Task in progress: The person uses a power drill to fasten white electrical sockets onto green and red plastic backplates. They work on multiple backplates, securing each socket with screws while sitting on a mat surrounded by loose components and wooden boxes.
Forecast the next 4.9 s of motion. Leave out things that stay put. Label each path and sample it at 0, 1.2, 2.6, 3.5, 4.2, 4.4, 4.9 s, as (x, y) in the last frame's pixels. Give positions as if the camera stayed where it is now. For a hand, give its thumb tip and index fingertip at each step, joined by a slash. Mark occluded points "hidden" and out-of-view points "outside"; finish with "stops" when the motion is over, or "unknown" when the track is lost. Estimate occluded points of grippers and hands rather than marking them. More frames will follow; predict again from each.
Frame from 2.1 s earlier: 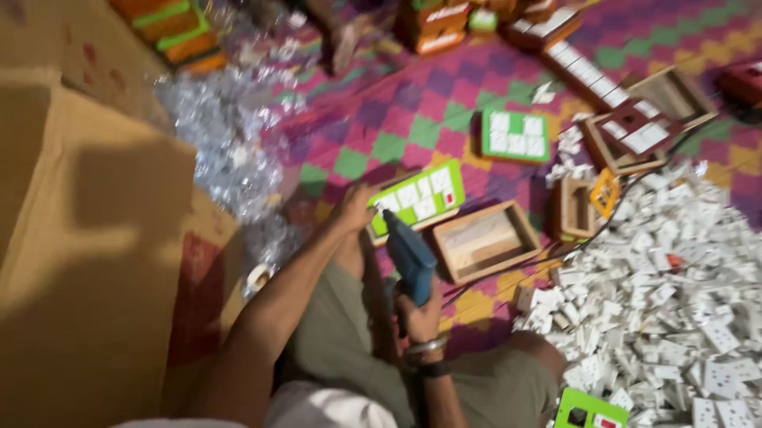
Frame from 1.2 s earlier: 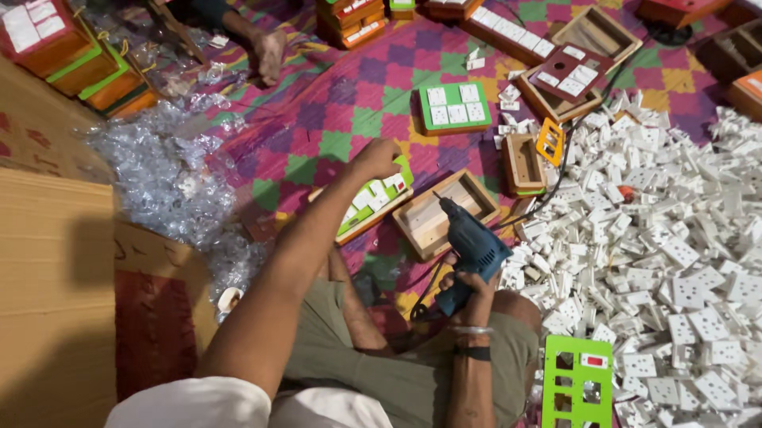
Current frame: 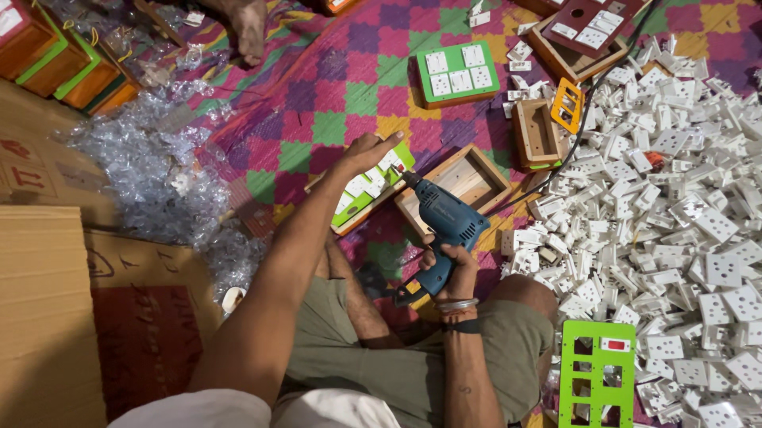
blue power drill: (449, 218) (427, 221) (411, 228) (400, 234) stops
lime green switch plate with round hole: (369, 184) (364, 175) (361, 170) (357, 165) stops
left hand: (403, 134)/(377, 160) (377, 133)/(361, 136) (365, 136)/(363, 130) (339, 137)/(344, 137) (343, 140)/(326, 152) (341, 140)/(334, 149) (341, 139)/(333, 147)
right hand: (447, 248)/(433, 235) (424, 249)/(408, 241) (408, 258)/(399, 250) (398, 264)/(383, 261) stops

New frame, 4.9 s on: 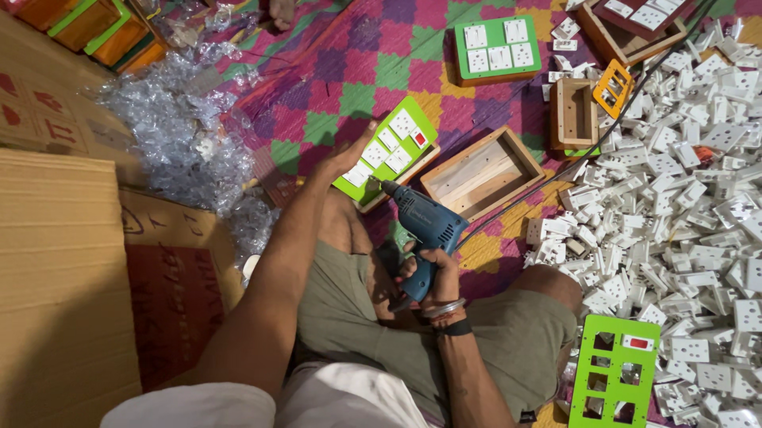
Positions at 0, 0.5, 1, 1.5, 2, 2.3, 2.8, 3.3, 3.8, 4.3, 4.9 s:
blue power drill: (429, 220) (426, 220) (426, 223) (419, 227) (416, 226) (420, 224) (483, 197) (484, 195) (482, 194) (482, 188) (460, 202)
left hand: (372, 124)/(362, 132) (372, 124)/(358, 133) (368, 126)/(364, 136) (366, 128)/(364, 128) (365, 127)/(363, 123) (369, 130)/(366, 130) (426, 112)/(413, 119) (419, 104)/(406, 113) (418, 104)/(402, 111) (418, 102)/(403, 111) (399, 105)/(393, 109)
right hand: (426, 252)/(409, 247) (421, 251)/(407, 251) (417, 254)/(405, 248) (413, 258)/(399, 252) (408, 256)/(403, 247) (416, 254)/(404, 250) (477, 225)/(463, 213) (477, 225)/(463, 211) (476, 225)/(460, 212) (475, 221)/(462, 214) (458, 235)/(443, 223)

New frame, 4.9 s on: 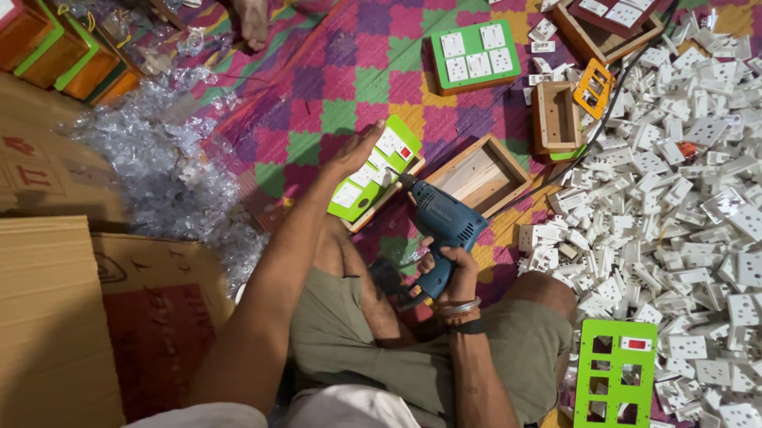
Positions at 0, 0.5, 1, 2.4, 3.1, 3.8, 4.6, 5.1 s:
blue power drill: (448, 218) (449, 216) (448, 215) (448, 215) (441, 226) (440, 222) (509, 218) (471, 205)
lime green switch plate with round hole: (373, 169) (372, 168) (372, 168) (373, 168) (372, 168) (371, 168) (371, 111) (352, 160)
left hand: (380, 123)/(375, 124) (378, 121)/(369, 130) (376, 121)/(364, 128) (376, 119)/(375, 134) (375, 128)/(377, 120) (374, 129)/(373, 122) (337, 136)/(345, 103) (315, 187)/(305, 148)
right hand: (448, 250)/(432, 239) (449, 250)/(433, 237) (448, 250)/(434, 238) (447, 249)/(432, 239) (441, 256)/(419, 248) (440, 252)/(427, 243) (503, 243)/(492, 227) (470, 241)/(456, 222)

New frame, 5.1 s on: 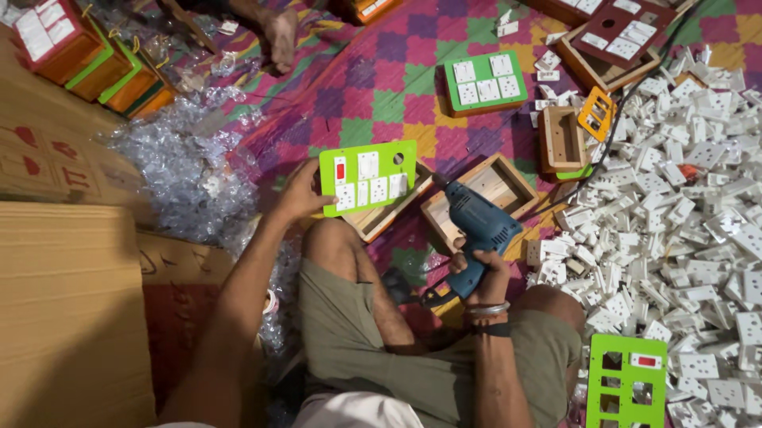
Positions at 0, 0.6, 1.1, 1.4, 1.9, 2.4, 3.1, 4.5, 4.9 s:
blue power drill: (481, 220) (441, 226) (420, 230) (403, 228) (399, 230) (400, 235) (382, 236) (380, 230) (431, 226)
left hand: (332, 201)/(324, 165) (363, 186)/(364, 169) (362, 184)/(365, 170) (354, 180)/(366, 166) (353, 182)/(355, 169) (340, 186)/(349, 168) (339, 188)/(338, 172) (342, 185)/(337, 172) (376, 157)/(357, 156)
right hand: (480, 254)/(466, 237) (441, 263)/(429, 241) (415, 268)/(413, 244) (394, 265)/(407, 234) (393, 271)/(400, 237) (395, 277)/(405, 242) (380, 278)/(388, 244) (379, 270)/(390, 234) (425, 259)/(418, 246)

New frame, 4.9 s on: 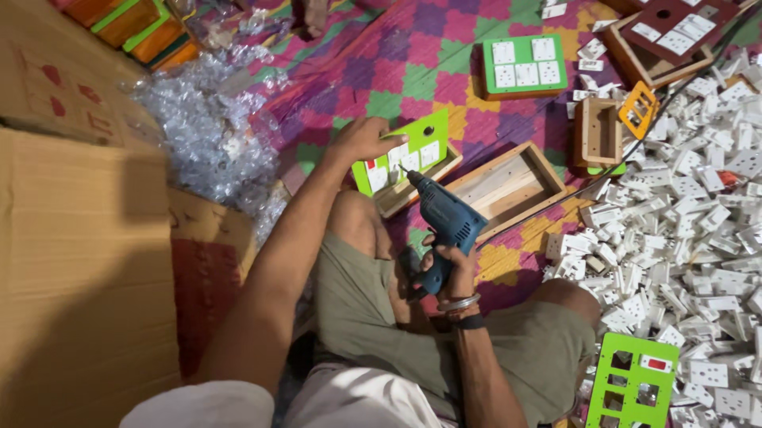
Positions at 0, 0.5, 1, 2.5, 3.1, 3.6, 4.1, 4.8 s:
blue power drill: (450, 216) (456, 212) (448, 218) (502, 220) (548, 224) (548, 221) (568, 231) (607, 249)
lime green switch plate with round hole: (400, 152) (401, 156) (402, 157) (398, 149) (410, 165) stops
left hand: (401, 142)/(380, 140) (421, 121)/(410, 129) (420, 120)/(420, 117) (380, 123)/(375, 143) (408, 206)/(382, 143) (409, 205)/(390, 139) stops
right hand: (441, 248)/(435, 235) (448, 245)/(442, 230) (439, 252)/(433, 240) (490, 253)/(486, 233) (535, 254)/(527, 241) (533, 240)/(519, 232) (569, 247)/(548, 226) (624, 257)/(611, 227)

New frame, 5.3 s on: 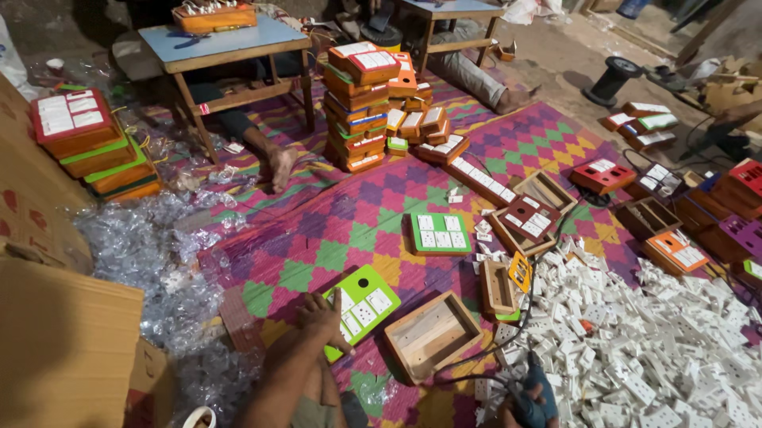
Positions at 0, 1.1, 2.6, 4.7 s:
lime green switch plate with round hole: (352, 310) (354, 309) (391, 222) hidden
wooden switchboard base box: (362, 325) (362, 325) (401, 229) hidden
left hand: (350, 355)/(334, 288) (348, 353)/(332, 286) (396, 259)/(373, 208) unknown
right hand: (542, 393)/(527, 363) (496, 364)/(484, 351) (375, 339)/(405, 310) outside

